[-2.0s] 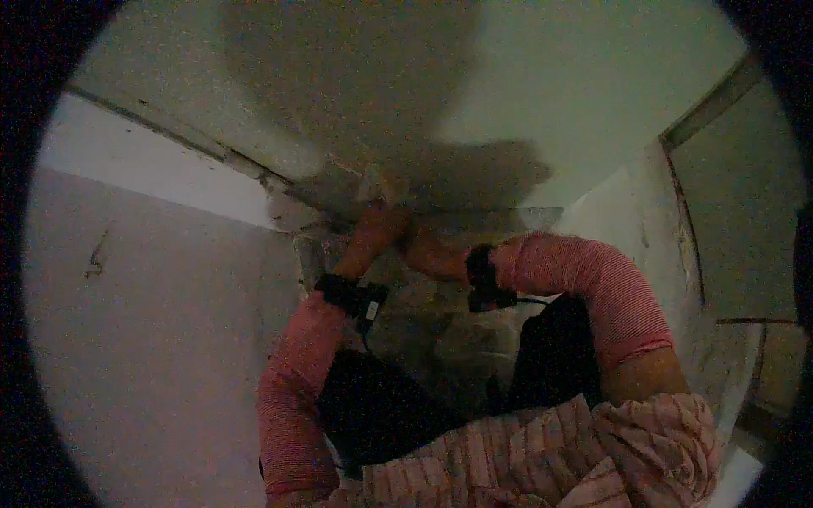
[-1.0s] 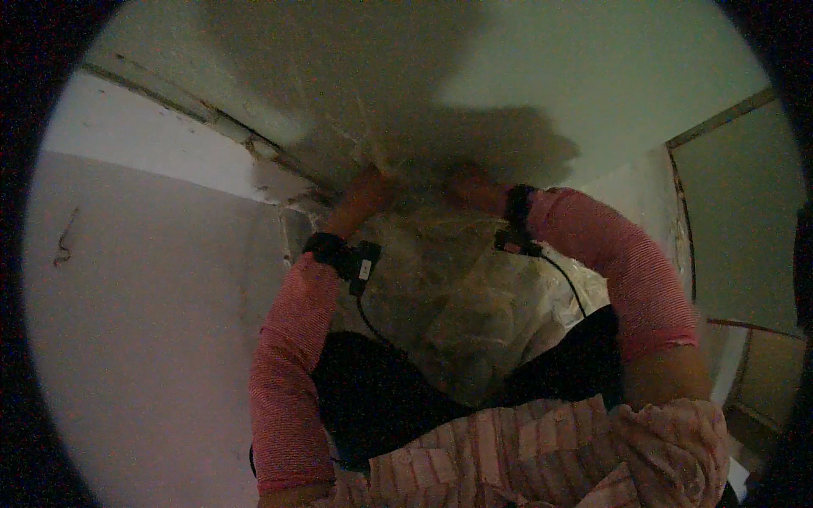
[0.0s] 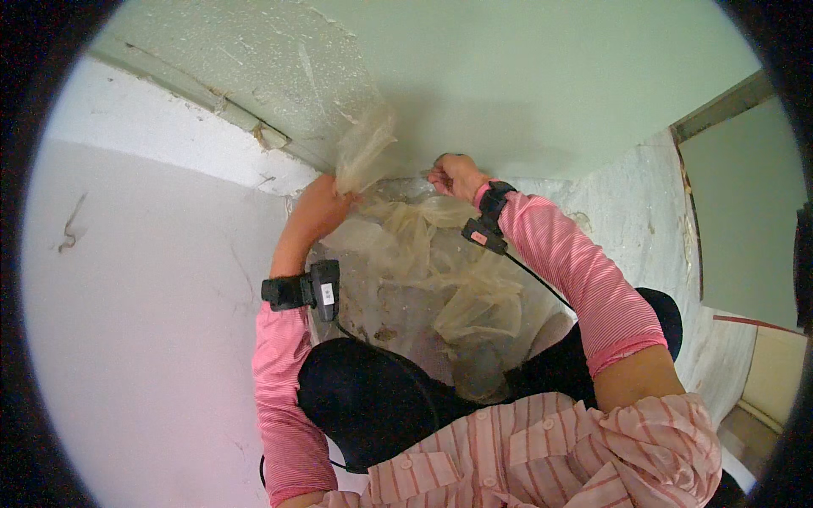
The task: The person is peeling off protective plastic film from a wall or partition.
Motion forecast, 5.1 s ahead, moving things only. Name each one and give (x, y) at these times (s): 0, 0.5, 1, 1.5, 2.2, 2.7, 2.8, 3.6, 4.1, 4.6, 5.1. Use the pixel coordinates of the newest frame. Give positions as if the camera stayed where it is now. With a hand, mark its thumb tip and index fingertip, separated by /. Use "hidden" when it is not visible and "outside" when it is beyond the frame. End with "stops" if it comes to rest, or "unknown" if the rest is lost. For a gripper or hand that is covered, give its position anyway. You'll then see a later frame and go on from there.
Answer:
large translucent yellowish plastic film: (366, 159) (338, 171) (306, 179) (320, 178) (323, 179) (324, 174) (325, 174) (333, 187) (323, 177) (332, 195) (355, 169)
left hand: (355, 190)/(348, 188) (303, 226)/(316, 224) (277, 238)/(291, 239) (301, 237)/(314, 230) (299, 223)/(307, 216) (300, 226)/(306, 219) (301, 225)/(306, 220) (308, 225)/(312, 225) (298, 225)/(300, 221) (278, 187)/(277, 161) (383, 83)/(360, 80)
right hand: (436, 163)/(433, 165) (432, 177)/(431, 178) (418, 167)/(413, 173) (368, 147)/(360, 155) (363, 194)/(365, 197) (379, 139)/(379, 151) (380, 141)/(380, 151) (365, 197)/(381, 193) (365, 142)/(348, 166) (344, 182)/(339, 166) (348, 167)/(355, 155)

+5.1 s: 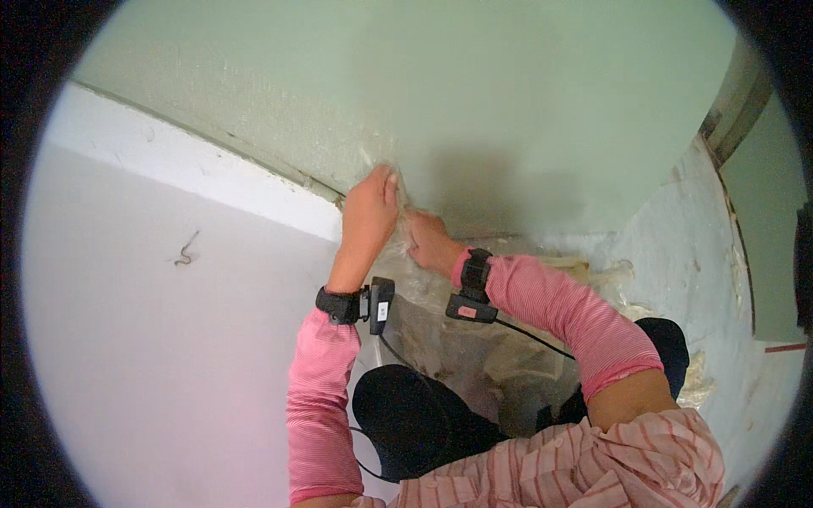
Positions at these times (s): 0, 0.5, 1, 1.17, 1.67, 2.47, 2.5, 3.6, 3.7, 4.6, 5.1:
large translucent yellowish plastic film: (398, 235) (377, 246) (372, 248) (375, 245) (371, 239) (354, 229) (354, 230) (342, 224) (341, 226) (339, 216) (324, 222)
left hand: (400, 175)/(388, 172) (354, 224)/(351, 229) (321, 254)/(331, 258) (330, 208)/(330, 206) (337, 161)/(326, 175) (312, 208)/(317, 221) (310, 210)/(316, 223) (304, 216)/(314, 227) (301, 219)/(310, 228) (314, 224)/(318, 234) (300, 237)/(305, 251)
right hand: (397, 234)/(403, 224) (393, 217)/(397, 231) (392, 225)/(397, 238) (391, 227)/(394, 239) (395, 227)/(398, 242) (397, 220)/(398, 229) (398, 218)/(397, 228) (368, 278)/(367, 262) (372, 278)/(370, 261) (372, 224)/(368, 221) (362, 259)/(360, 239)

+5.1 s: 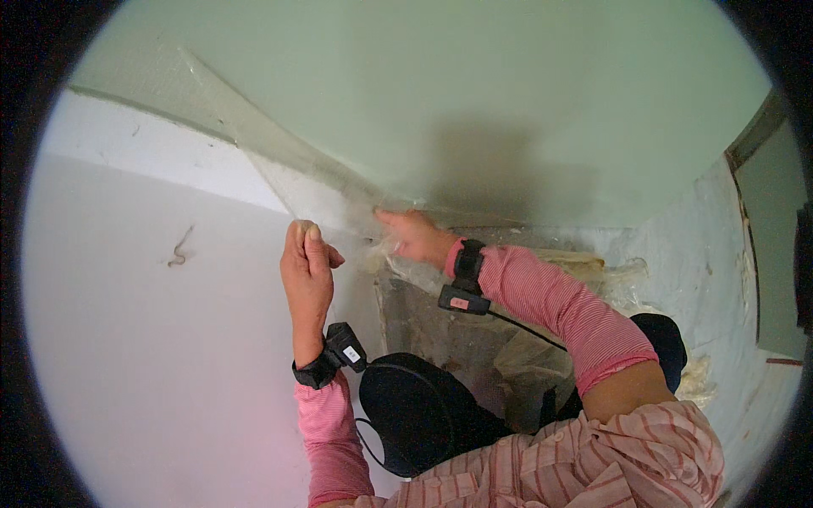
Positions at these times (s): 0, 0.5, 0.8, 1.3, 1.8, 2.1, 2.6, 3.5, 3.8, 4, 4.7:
large translucent yellowish plastic film: (340, 203) (364, 200) (367, 211) (372, 181) (345, 186) (360, 211) (377, 214) (363, 189) (362, 182) (352, 192) (345, 189)
left hand: (314, 227)/(320, 241) (326, 192)/(319, 184) (330, 155)/(296, 143) (301, 103)/(293, 133) (285, 162)/(295, 193) (319, 269)/(333, 287) (296, 159)/(293, 174) (248, 73)/(226, 80) (243, 75)/(245, 78) (236, 82)/(242, 81) (229, 105)/(230, 99)
right hand: (381, 241)/(380, 219) (392, 255)/(385, 225) (404, 259)/(383, 229) (423, 242)/(409, 217) (418, 235)/(412, 224) (404, 227)/(399, 233) (407, 221)/(398, 221) (412, 218)/(405, 217) (411, 220)/(403, 221) (405, 216)/(397, 220) (411, 206)/(402, 219)

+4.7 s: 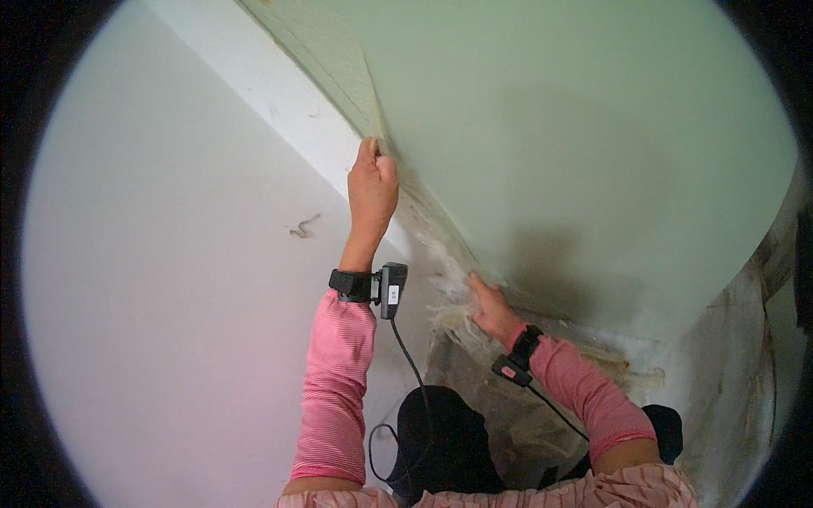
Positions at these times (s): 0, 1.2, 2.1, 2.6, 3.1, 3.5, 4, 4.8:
large translucent yellowish plastic film: (432, 248) (428, 236) (439, 314) (453, 308) (472, 309) (488, 317) (491, 342) (514, 382)
left hand: (382, 159)/(383, 152) (347, 242)/(352, 244) (409, 338)/(415, 331) (430, 339)/(436, 336) (486, 294)/(490, 297) (496, 317)/(498, 321) (500, 346)/(499, 344) (474, 405)/(475, 406)
right hand: (474, 280)/(463, 285) (462, 298)/(460, 305) (484, 339)/(489, 346) (501, 295)/(495, 304) (497, 310)/(497, 317) (506, 331)/(507, 339) (509, 355)/(514, 360) (527, 366)/(535, 376)

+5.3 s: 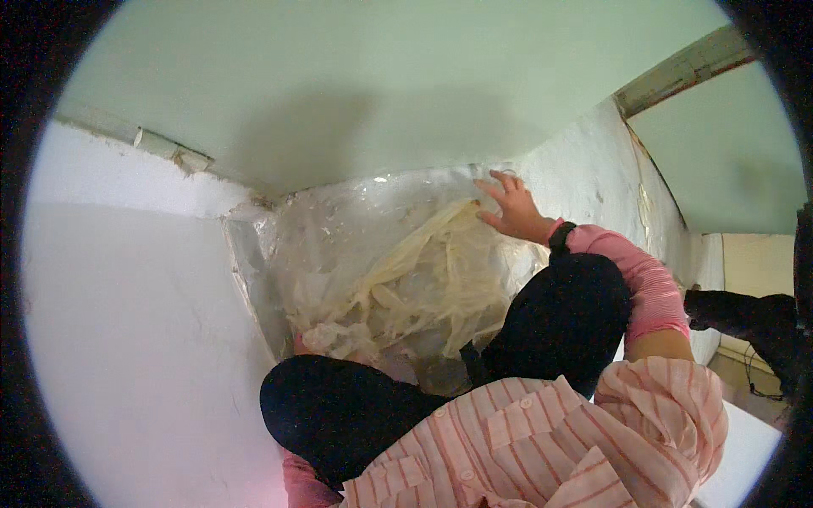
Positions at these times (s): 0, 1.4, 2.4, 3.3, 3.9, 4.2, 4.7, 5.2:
large translucent yellowish plastic film: (419, 279) (545, 215) (528, 188) stops
left hand: (312, 322)/(316, 318) (363, 273)/(361, 266) (348, 239)/(350, 235) (318, 219)/(326, 221) (325, 189)/(333, 189) (299, 172)/(315, 179) (278, 402)/(308, 392) (60, 401)/(86, 391)
right hand: (482, 216)/(480, 187) (600, 217)/(606, 186) (368, 238)/(339, 223) (424, 129)/(418, 122) outside unknown

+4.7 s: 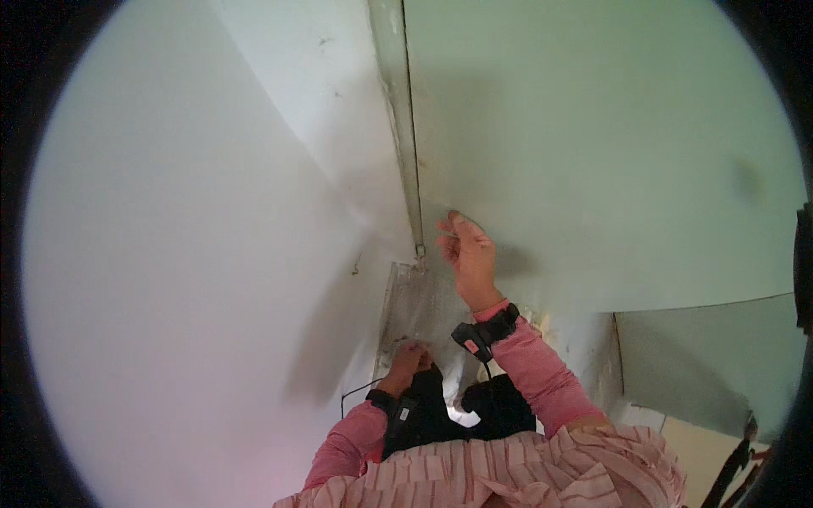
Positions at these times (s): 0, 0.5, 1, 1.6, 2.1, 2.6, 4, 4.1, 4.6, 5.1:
small clear plastic film scrap: hidden (425, 190) (438, 188) (460, 191) (470, 197) (466, 195) (456, 204) (455, 205) (451, 201) (496, 223)
left hand: (425, 348)/(431, 351) (407, 323)/(412, 325) (410, 278)/(420, 288) (442, 213)/(449, 221) (457, 230)/(462, 223) (457, 233)/(460, 226) (442, 206)/(460, 198) (441, 208)/(455, 198) (456, 175)/(461, 178) (484, 206)/(488, 213)
right hand: (462, 221)/(450, 218) (446, 217)/(437, 213) (436, 229)/(432, 234) (448, 230)/(448, 232) (454, 233)/(455, 237) (460, 230)/(455, 237) (451, 217)/(446, 230) (449, 219)/(446, 233) (443, 224)/(444, 230) (472, 235)/(462, 248)

